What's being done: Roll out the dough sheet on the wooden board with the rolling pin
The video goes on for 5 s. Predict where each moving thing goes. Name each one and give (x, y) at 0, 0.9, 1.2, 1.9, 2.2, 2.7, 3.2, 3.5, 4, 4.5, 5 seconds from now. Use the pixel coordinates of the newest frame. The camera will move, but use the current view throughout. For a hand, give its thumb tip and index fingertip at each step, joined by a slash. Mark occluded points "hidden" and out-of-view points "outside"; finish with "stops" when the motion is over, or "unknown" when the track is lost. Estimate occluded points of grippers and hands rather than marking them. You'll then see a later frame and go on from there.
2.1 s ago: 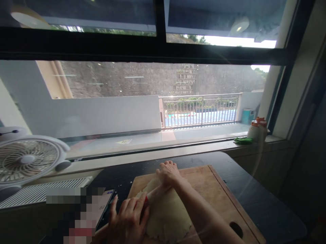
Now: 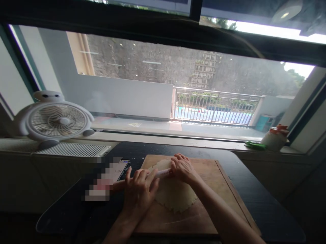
wooden rolling pin: (147, 179) (148, 180) (153, 181) (154, 182) (151, 180) (153, 183) (151, 180) (149, 183) (151, 181) (154, 181) (166, 169)
left hand: (157, 180)/(159, 170) (157, 181)/(159, 171) (160, 183)/(161, 175) (163, 187)/(161, 177) (161, 182)/(160, 172) (161, 185)/(161, 177) (160, 181)/(159, 172) (159, 184)/(160, 177) (160, 181)/(160, 176) (162, 184)/(166, 174) (174, 164)/(171, 165)
right hand: (172, 162)/(171, 161) (173, 164)/(171, 164) (180, 155)/(177, 159) (176, 165)/(174, 162) (173, 155)/(172, 153) (177, 165)/(175, 161) (173, 156)/(172, 154) (178, 164)/(175, 160) (177, 158)/(175, 154) (191, 167)/(186, 162) (189, 160)/(186, 159)

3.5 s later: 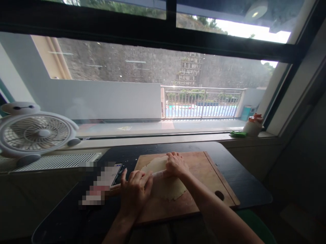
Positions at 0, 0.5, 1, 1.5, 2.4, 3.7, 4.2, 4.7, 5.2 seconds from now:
wooden rolling pin: (144, 181) (145, 178) (148, 178) (159, 166) (159, 167) (159, 169) (159, 164) (160, 170) (161, 169)
left hand: (153, 179)/(153, 173) (153, 177)/(153, 172) (156, 179)/(159, 170) (165, 160)/(163, 162) (163, 156)/(161, 161) (168, 161)/(166, 163) (165, 155)/(163, 157) (166, 161)/(165, 161) (166, 161)/(166, 163)
right hand: (170, 160)/(167, 157) (168, 155)/(167, 151) (181, 160)/(177, 157) (179, 155)/(178, 155) (180, 156)/(179, 158) (180, 160)/(179, 161) (179, 156)/(178, 161) (180, 164)/(179, 163) (179, 164)/(177, 165)

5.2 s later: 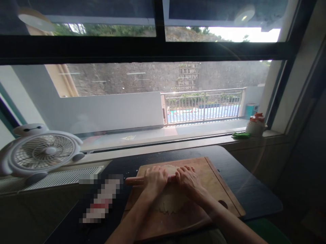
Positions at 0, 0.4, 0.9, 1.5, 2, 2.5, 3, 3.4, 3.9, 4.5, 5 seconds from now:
wooden rolling pin: (160, 180) (159, 187) (158, 178) (154, 183) (156, 192) (156, 175) (155, 176) (156, 174) (157, 174) (158, 175) (159, 185)
left hand: (166, 171)/(165, 173) (165, 177)/(164, 178) (163, 167)/(161, 170) (150, 173)/(149, 178) (152, 180)/(151, 185) (144, 169)/(143, 175) (145, 170)/(144, 175) (145, 168)/(144, 174) (147, 166)/(145, 173) (147, 169)/(146, 174) (149, 178)/(147, 186)
right hand: (178, 173)/(177, 174) (178, 186)/(176, 176) (176, 168)/(177, 172) (174, 167)/(176, 172) (178, 176)/(179, 180) (174, 159)/(177, 165) (172, 161)/(174, 166) (172, 157)/(174, 163) (171, 157)/(175, 164) (173, 159)/(175, 166) (176, 168)/(179, 176)

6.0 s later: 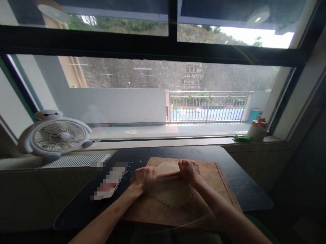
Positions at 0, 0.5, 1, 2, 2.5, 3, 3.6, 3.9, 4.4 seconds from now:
wooden rolling pin: (165, 177) (166, 179) (162, 174) (165, 165) (164, 163) (164, 165) (164, 158) stops
pale dough sheet: (170, 185) (172, 188) (168, 181) (167, 178) stops
wooden cutting board: (181, 190) (184, 194) (180, 186) (176, 183) stops
left hand: (155, 170)/(153, 176) (156, 171)/(154, 177) (151, 168)/(149, 175) (156, 153)/(154, 156) (156, 156)/(154, 160) (157, 158)/(156, 160) (158, 151)/(156, 155) (159, 154)/(157, 158) (159, 151)/(155, 158)
right hand: (181, 161)/(182, 168) (186, 168)/(187, 174) (179, 160)/(181, 166) (176, 154)/(177, 160) (173, 153)/(175, 155) (173, 155)/(174, 156) (170, 148)/(172, 148) (170, 152)/(172, 153) (169, 151)/(173, 156)

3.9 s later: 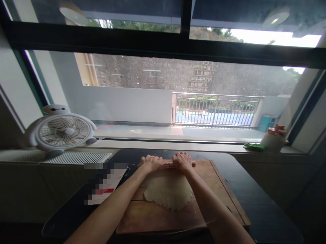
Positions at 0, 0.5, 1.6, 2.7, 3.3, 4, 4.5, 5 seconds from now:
wooden rolling pin: (167, 165) (167, 163) (167, 162) (168, 160) (167, 169) (167, 161) (166, 179) (165, 170)
right hand: (175, 156)/(177, 157) (173, 155)/(177, 161) (174, 152)/(177, 159) (175, 154)/(177, 159) (173, 175)/(174, 165) (173, 158)/(174, 159) (180, 187)/(178, 175) (175, 163)/(176, 165)

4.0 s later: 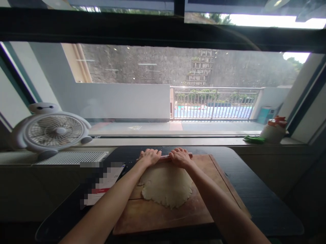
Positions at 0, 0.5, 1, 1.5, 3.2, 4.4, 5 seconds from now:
wooden rolling pin: (165, 158) (163, 177) (163, 167) (163, 162) (144, 185) (188, 166) (185, 172)
left hand: (161, 152)/(157, 156) (154, 179)/(157, 171) (156, 162)/(156, 160) (157, 156)/(156, 157) (136, 197)/(138, 185) (175, 148)/(172, 153) (167, 162)/(169, 158)
right hand: (171, 154)/(172, 155) (179, 184)/(176, 172) (173, 160)/(174, 161) (173, 152)/(173, 154) (164, 152)/(163, 154) (198, 167)/(201, 172) (199, 181)/(193, 170)

